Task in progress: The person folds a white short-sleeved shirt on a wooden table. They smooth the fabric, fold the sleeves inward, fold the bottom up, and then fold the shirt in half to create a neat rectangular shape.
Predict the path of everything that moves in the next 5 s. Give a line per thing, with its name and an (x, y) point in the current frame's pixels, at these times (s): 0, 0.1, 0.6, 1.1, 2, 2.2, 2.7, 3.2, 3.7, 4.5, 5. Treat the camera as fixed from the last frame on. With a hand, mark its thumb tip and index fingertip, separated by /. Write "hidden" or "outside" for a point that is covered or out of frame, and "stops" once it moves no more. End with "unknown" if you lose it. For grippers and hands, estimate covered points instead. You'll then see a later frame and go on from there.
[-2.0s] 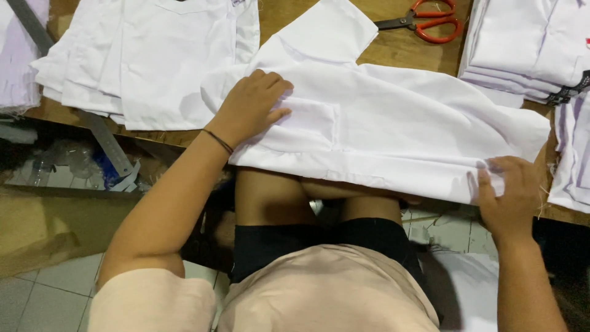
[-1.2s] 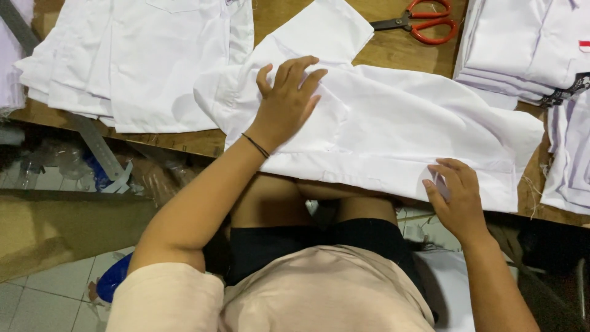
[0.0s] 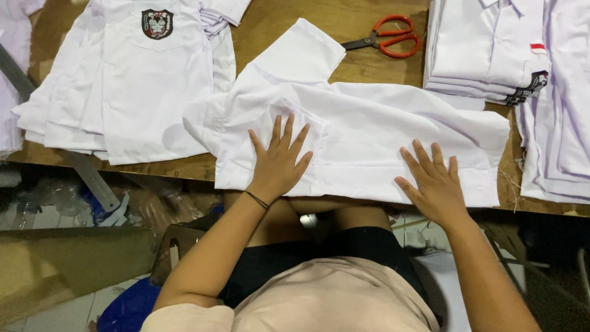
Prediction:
white short-sleeved shirt: (350, 138) (349, 141) (346, 142) (348, 142) (344, 152) (342, 153) (347, 152) (353, 138) (350, 119) (338, 133) (338, 136)
left hand: (309, 153)/(309, 126) (308, 155)/(304, 127) (293, 156)/(293, 128) (316, 163)/(315, 135) (231, 199)/(241, 193) (240, 202)/(241, 193) (260, 70)/(248, 49) (271, 29)/(263, 34) (268, 39)/(263, 35) (235, 131)/(244, 128) (232, 83)/(249, 69)
right hand: (396, 178)/(403, 152) (409, 178)/(416, 151) (444, 176)/(459, 147) (406, 182)/(411, 154) (473, 205)/(483, 191) (476, 207)/(486, 195) (474, 109)/(478, 116) (496, 86)/(506, 82) (504, 81)/(508, 71) (486, 119)/(478, 117) (481, 112)/(495, 110)

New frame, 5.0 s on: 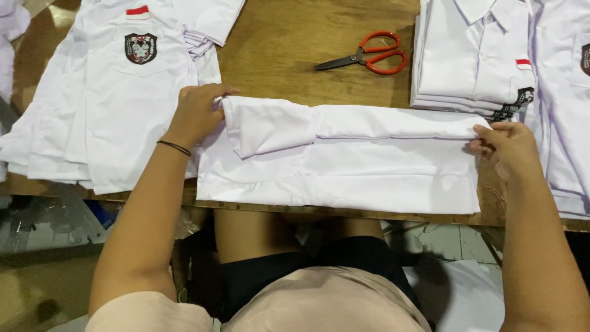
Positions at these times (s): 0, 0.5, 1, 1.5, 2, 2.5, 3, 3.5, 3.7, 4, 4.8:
white short-sleeved shirt: (332, 157) (334, 157) (334, 154) (335, 154) (334, 153) (333, 150) (333, 150) (333, 142) (331, 144) (333, 138) (341, 141)
left hand: (221, 107)/(239, 92) (216, 102)/(232, 97) (223, 107)/(216, 110) (225, 98)/(219, 101) (227, 107)/(222, 105) (253, 133)/(240, 109) (251, 136)/(235, 110) (246, 165)/(261, 171) (233, 130)/(249, 121) (235, 91)/(240, 71) (234, 85)/(243, 78)
right hand: (477, 130)/(490, 128) (468, 145)/(475, 133) (479, 113)/(480, 128) (477, 119)/(479, 130) (477, 123)/(484, 129) (429, 141)/(438, 120) (353, 138)/(354, 127) (320, 161)/(311, 144) (343, 147)/(323, 140) (338, 129)/(326, 112) (338, 130)/(331, 116)

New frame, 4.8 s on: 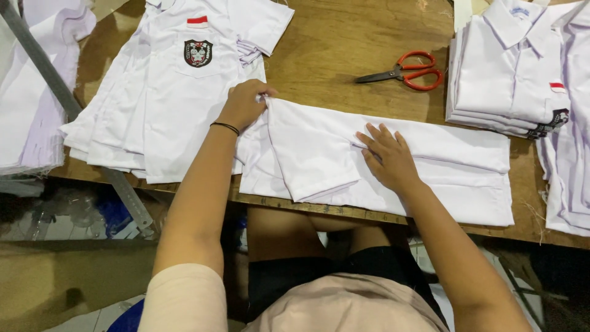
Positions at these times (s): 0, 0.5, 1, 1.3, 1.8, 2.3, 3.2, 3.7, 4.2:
left hand: (266, 101)/(275, 94) (262, 97)/(268, 98) (279, 169)/(287, 160) (283, 153)/(276, 160) (288, 138)/(287, 139) (327, 151)/(320, 127) (331, 151)/(322, 128) (332, 151)/(323, 130) (326, 155)/(323, 130)
right hand: (365, 149)/(358, 136) (363, 149)/(358, 137) (345, 171)/(335, 160) (345, 157)/(349, 155) (349, 145)/(357, 130) (331, 161)/(340, 136) (506, 165)/(525, 160) (494, 156)/(505, 163) (500, 165)/(514, 160)

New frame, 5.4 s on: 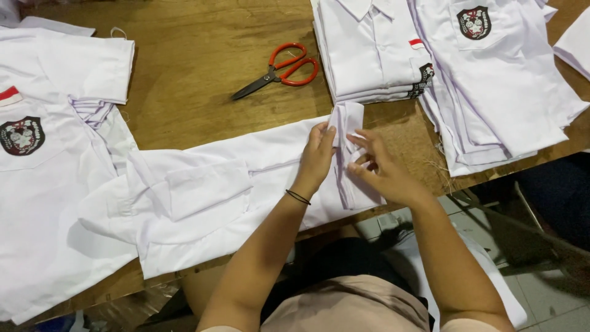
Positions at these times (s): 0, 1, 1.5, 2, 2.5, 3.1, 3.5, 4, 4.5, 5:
white short-sleeved shirt: (254, 184) (248, 187) (243, 187) (246, 186) (237, 191) (232, 191) (232, 189) (236, 187) stops
left hand: (333, 129)/(329, 123) (336, 118)/(324, 116) (337, 154)/(338, 142) (338, 157)/(341, 151) (332, 117)/(327, 118) (339, 112)/(329, 117) (339, 123)/(337, 118) (329, 153)/(336, 147) (330, 146)/(332, 142) (326, 136)/(332, 133)
right hand: (352, 169)/(359, 131) (365, 147)/(362, 131) (351, 150)/(349, 138) (353, 148)/(354, 148) (349, 147)/(353, 151) (347, 150)/(351, 161) (347, 157)/(350, 155) (343, 159)/(344, 149) (335, 157)/(340, 147) (335, 158)/(337, 143)

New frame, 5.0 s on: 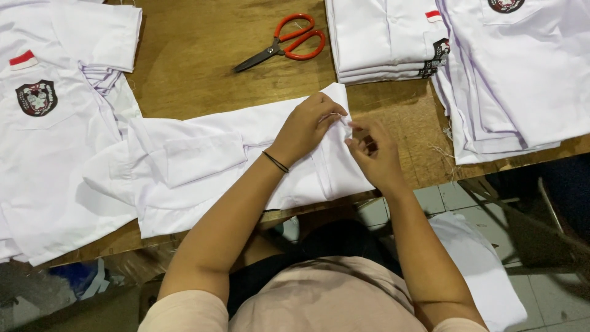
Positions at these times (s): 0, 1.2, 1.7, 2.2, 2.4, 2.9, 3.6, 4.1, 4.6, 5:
left hand: (339, 117)/(345, 114) (319, 134)/(330, 131) (337, 141)/(332, 139) (328, 143)/(323, 144) (335, 147)/(335, 142) (354, 141)/(355, 127) (338, 137)/(339, 130) (346, 129)/(353, 112) (343, 127)/(347, 109) (340, 186)/(343, 162)
right hand: (347, 141)/(350, 125) (353, 141)/(355, 136) (342, 148)/(360, 127) (351, 143)/(355, 125) (353, 141)/(354, 125) (362, 134)/(358, 132) (349, 139)/(361, 127) (337, 165)/(346, 135) (333, 166)/(348, 136) (352, 157)/(370, 129)

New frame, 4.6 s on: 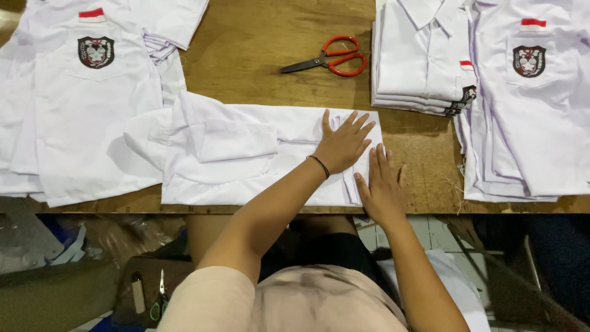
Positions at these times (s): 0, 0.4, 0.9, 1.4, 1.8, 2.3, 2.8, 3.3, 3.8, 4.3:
white short-sleeved shirt: (267, 154) (278, 153) (287, 153) (251, 154) (242, 140) (239, 137) (237, 142) stops
left hand: (369, 141)/(375, 126) (357, 194)/(364, 172) (355, 194)/(361, 174) (309, 141)/(318, 128) (244, 114)/(254, 114) (201, 124)/(204, 114) (189, 140)/(181, 110) (228, 147)/(219, 121) (238, 152)/(232, 125) (274, 170)/(251, 132)
right hand: (354, 174)/(372, 150) (371, 170)/(393, 149) (380, 161)/(394, 154) (318, 149)/(326, 120) (248, 175)/(251, 133) (279, 184)/(280, 156) (274, 188)/(274, 162) (291, 190)/(278, 169) (298, 182)/(297, 158) (280, 93)/(284, 100)

